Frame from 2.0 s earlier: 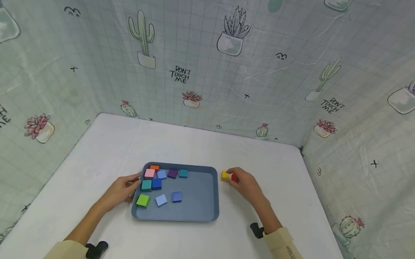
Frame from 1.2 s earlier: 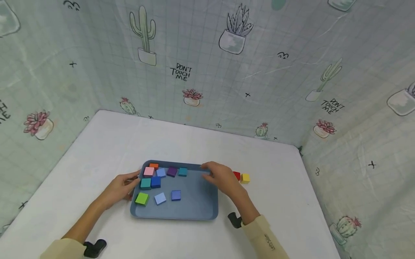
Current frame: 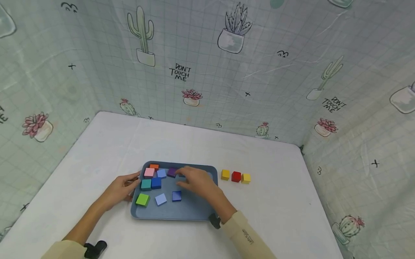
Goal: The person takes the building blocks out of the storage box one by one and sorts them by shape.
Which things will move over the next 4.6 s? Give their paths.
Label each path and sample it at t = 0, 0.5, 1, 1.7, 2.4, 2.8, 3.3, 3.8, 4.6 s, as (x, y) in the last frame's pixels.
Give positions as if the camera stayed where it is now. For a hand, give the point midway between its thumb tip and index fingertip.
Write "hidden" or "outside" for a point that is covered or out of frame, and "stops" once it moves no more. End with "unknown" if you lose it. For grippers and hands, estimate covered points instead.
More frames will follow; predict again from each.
dark blue cube: (156, 183) (156, 183) (156, 183) (156, 183) (164, 179) (173, 172) (192, 170) (203, 175) (215, 173)
right hand: (174, 181) (168, 181) (164, 181) (157, 183) (163, 180) (172, 174) (192, 172) (203, 177) (215, 176)

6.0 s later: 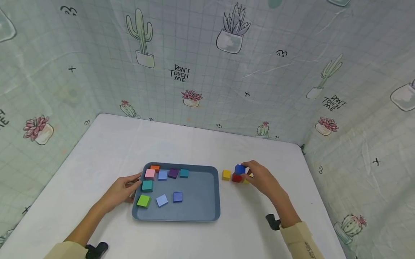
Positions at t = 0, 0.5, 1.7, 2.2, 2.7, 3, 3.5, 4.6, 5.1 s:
dark blue cube: (240, 170) (244, 172) (252, 174) (254, 174) (259, 173) (260, 174) (261, 175) (257, 179) (257, 180)
right hand: (241, 173) (246, 175) (253, 176) (255, 176) (260, 175) (262, 175) (263, 177) (257, 181) (257, 180)

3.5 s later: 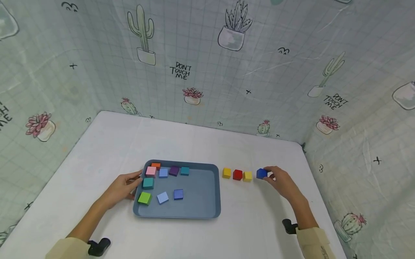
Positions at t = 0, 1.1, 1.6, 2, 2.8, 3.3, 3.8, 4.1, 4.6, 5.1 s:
right hand: (264, 175) (258, 179) (258, 179) (254, 177) (240, 170) (238, 168) (232, 166) (228, 166) (222, 165) (216, 165)

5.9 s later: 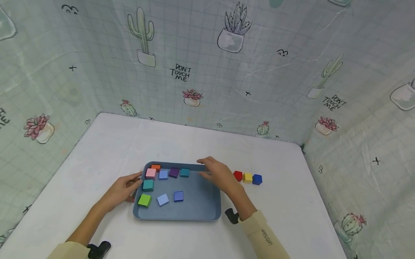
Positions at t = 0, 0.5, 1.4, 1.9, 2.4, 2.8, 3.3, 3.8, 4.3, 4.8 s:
teal cube: (148, 185) (148, 185) (148, 185) (148, 185) (148, 185) (148, 185) (148, 185) (148, 186) (151, 184) (163, 179)
right hand: (197, 168) (188, 172) (173, 177) (167, 179) (160, 182) (153, 184) (149, 188) (149, 187) (152, 185) (163, 180)

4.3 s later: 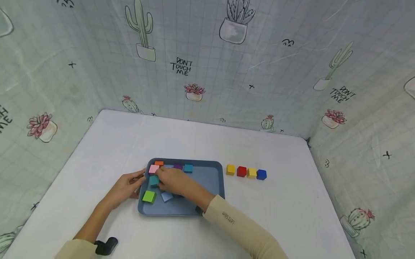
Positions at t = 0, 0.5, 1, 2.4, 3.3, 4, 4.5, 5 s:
teal cube: (154, 181) (166, 176) (185, 169) (225, 169) (254, 161) (263, 166) stops
right hand: (155, 182) (166, 177) (186, 171) (226, 171) (255, 164) (265, 168) stops

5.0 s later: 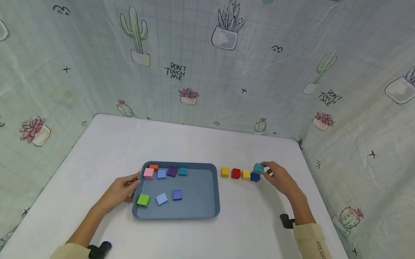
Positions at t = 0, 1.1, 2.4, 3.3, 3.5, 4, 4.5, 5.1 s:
teal cube: (259, 168) (267, 175) stops
right hand: (261, 170) (269, 176) (268, 176) (250, 177) (246, 176) (236, 174) (226, 172) (213, 173)

